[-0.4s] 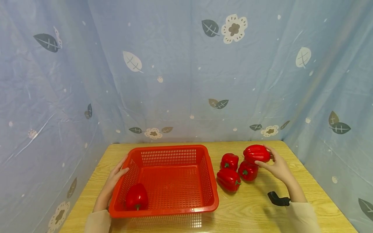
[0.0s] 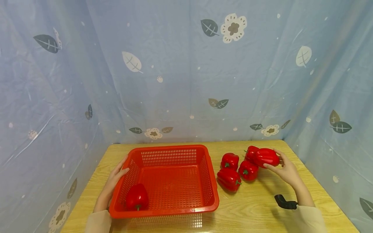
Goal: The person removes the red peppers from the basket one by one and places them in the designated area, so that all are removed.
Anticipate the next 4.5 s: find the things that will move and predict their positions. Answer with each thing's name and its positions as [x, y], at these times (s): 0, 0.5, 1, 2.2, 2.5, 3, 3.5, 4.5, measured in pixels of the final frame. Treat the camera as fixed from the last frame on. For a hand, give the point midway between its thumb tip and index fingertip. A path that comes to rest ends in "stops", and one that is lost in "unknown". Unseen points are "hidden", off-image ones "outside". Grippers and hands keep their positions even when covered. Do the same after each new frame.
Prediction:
red bell pepper: [266, 158] [272, 164] [273, 167] [270, 170] stops
right hand: [272, 157] [278, 164] [278, 167] [278, 167] [279, 167] [273, 162] [256, 158] [218, 151]

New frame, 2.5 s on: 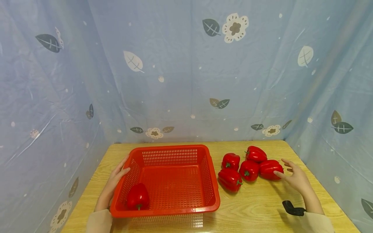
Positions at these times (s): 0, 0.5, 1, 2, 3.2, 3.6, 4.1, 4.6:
right hand: [280, 167] [274, 162] [257, 158] [219, 151] [187, 156] [177, 162] [164, 172] [153, 179]

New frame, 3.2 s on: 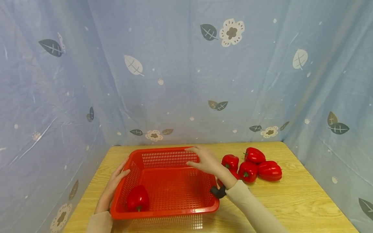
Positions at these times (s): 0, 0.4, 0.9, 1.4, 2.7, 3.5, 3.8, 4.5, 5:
red bell pepper: [138, 198] [138, 198] [138, 198] [138, 198] [138, 198] [139, 197] [140, 193] [144, 183] [149, 180]
right hand: [186, 158] [177, 163] [164, 173] [153, 180] [139, 200] [141, 197] [142, 193] [147, 183] [152, 180]

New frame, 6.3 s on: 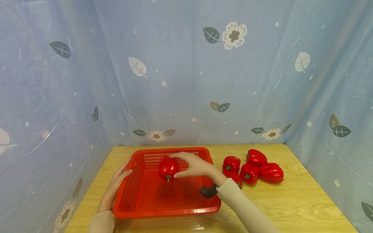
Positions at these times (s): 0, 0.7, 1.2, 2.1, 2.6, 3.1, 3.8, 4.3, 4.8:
red bell pepper: [169, 168] [178, 164] [187, 160] [200, 156] [208, 155] [219, 156] [231, 159] [242, 165] [249, 170]
right hand: [172, 168] [182, 164] [191, 160] [204, 156] [213, 156] [224, 157] [237, 159] [248, 165] [255, 170]

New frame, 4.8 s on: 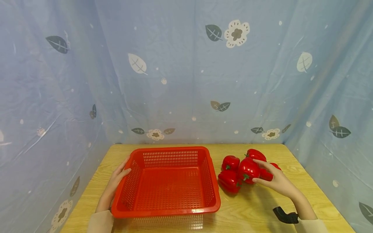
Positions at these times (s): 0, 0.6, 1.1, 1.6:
red bell pepper: [249, 170] [254, 178] [257, 185] [256, 193]
right hand: [255, 170] [260, 179] [265, 185] [262, 192]

